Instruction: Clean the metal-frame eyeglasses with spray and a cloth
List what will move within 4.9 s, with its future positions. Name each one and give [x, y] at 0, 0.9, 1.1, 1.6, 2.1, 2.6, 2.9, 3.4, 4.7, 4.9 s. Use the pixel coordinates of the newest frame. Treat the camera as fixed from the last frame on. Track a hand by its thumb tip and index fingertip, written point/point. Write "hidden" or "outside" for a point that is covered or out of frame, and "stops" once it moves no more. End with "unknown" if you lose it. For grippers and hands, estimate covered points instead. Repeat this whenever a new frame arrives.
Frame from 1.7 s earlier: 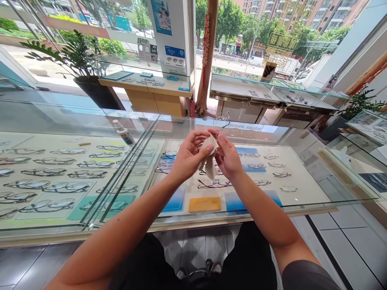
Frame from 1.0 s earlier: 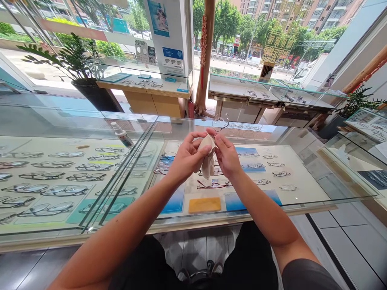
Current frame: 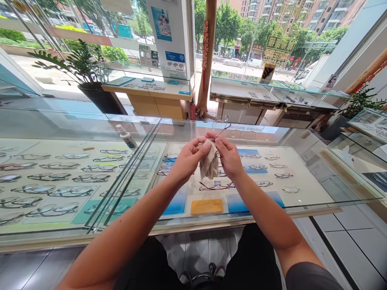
metal-frame eyeglasses: [216, 136] [213, 137] [213, 138] [215, 139] [213, 139] [214, 139] [214, 139] [213, 139] [210, 140] [206, 141]
beige cleaning cloth: [209, 160] [205, 150] [205, 151] [206, 161] [206, 161] [209, 158] [211, 161] [208, 158] [198, 146] [200, 148]
left hand: [213, 145]/[211, 145] [215, 147]/[208, 150] [215, 146]/[208, 153] [215, 151]/[215, 156] [210, 144]/[205, 157] [215, 151]/[213, 153] [211, 145]/[208, 157] [216, 150]/[214, 151] [193, 130]/[199, 135] [198, 134]/[203, 139]
right hand: [215, 139]/[206, 138] [214, 141]/[211, 141] [212, 143]/[210, 143] [216, 141]/[215, 144] [212, 145]/[211, 147] [213, 143]/[211, 145] [213, 143]/[212, 146] [212, 143]/[211, 145] [213, 143]/[211, 147] [210, 145]/[209, 149]

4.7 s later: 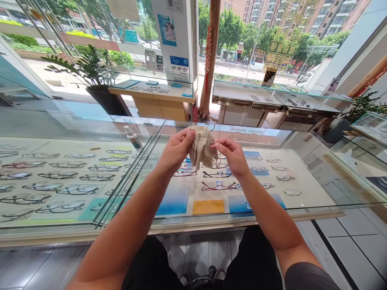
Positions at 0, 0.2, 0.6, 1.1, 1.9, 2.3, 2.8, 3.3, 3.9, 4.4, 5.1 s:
metal-frame eyeglasses: [212, 141] [209, 142] [208, 142] [208, 142] [205, 144] [205, 144] [204, 147] [206, 146] stops
beige cleaning cloth: [201, 147] [203, 149] [203, 150] [203, 148] [202, 153] [204, 145] [200, 158] [202, 150] stops
left hand: [197, 132]/[202, 136] [201, 136]/[206, 140] [206, 140]/[207, 143] [212, 147]/[210, 139] [204, 136]/[205, 145] [207, 145]/[207, 140] [202, 135]/[201, 146] [209, 150]/[209, 140] [204, 141]/[205, 145] stops
right hand: [215, 144]/[214, 148] [213, 145]/[212, 150] [212, 147]/[211, 152] [209, 149]/[209, 153] [204, 155]/[204, 155] [209, 150]/[209, 154] [204, 155]/[203, 155] [211, 150]/[210, 154] stops

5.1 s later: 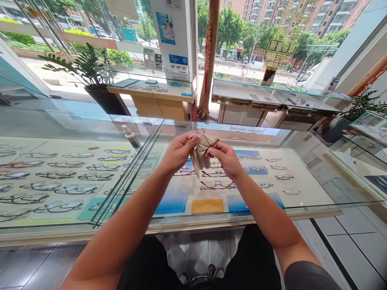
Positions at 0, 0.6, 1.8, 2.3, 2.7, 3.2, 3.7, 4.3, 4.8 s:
metal-frame eyeglasses: [206, 145] [203, 146] [217, 146] [220, 137] [220, 141] [218, 142] [211, 143] [214, 122] [206, 61]
beige cleaning cloth: [201, 151] [199, 156] [199, 137] [181, 143] [147, 153] [143, 155] [136, 159] stops
left hand: [201, 138]/[203, 145] [199, 133]/[199, 146] [210, 154]/[222, 140] [151, 110]/[164, 117] [138, 111]/[152, 120] [170, 138]/[167, 136] [213, 151]/[206, 130] [206, 135]/[190, 113] [193, 74]/[154, 42]
right hand: [208, 149]/[208, 153] [202, 153]/[202, 154] [215, 143]/[215, 147] [224, 136]/[223, 140] [224, 137]/[223, 140] [222, 141]/[223, 144] [217, 147]/[219, 152] [227, 128]/[225, 121] [230, 87]/[253, 55]

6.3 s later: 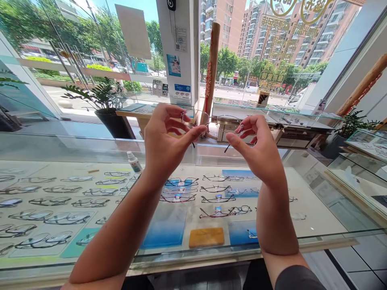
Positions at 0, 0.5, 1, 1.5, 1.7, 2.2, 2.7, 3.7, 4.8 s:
left hand: [207, 128]/[186, 116] [208, 127]/[189, 115] [208, 126]/[191, 112] [210, 127]/[189, 115] [210, 128]/[190, 117] [211, 128]/[191, 117] [212, 129]/[192, 119] stops
right hand: [226, 135]/[241, 129] [230, 133]/[245, 127] [231, 132]/[244, 126] [233, 133]/[244, 126] [234, 134]/[244, 126] [235, 134]/[244, 126] stops

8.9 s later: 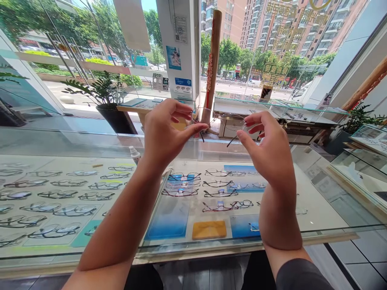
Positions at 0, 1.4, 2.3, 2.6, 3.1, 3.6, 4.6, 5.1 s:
metal-frame eyeglasses: [218, 118] [216, 121] [216, 122] [216, 122] [213, 114] [214, 113] [217, 118] [214, 129]
left hand: [210, 126]/[191, 114] [205, 129]/[187, 117] [201, 128]/[188, 117] [201, 128]/[189, 120] [202, 120]/[184, 111] [201, 121]/[181, 103] [211, 127]/[193, 111] [216, 136]/[202, 121]
right hand: [242, 133]/[244, 124] [238, 131]/[239, 122] [236, 129]/[237, 120] [234, 129]/[235, 119] [239, 124]/[239, 115] [247, 112]/[241, 114] [238, 122]/[233, 117] [229, 131]/[225, 134]

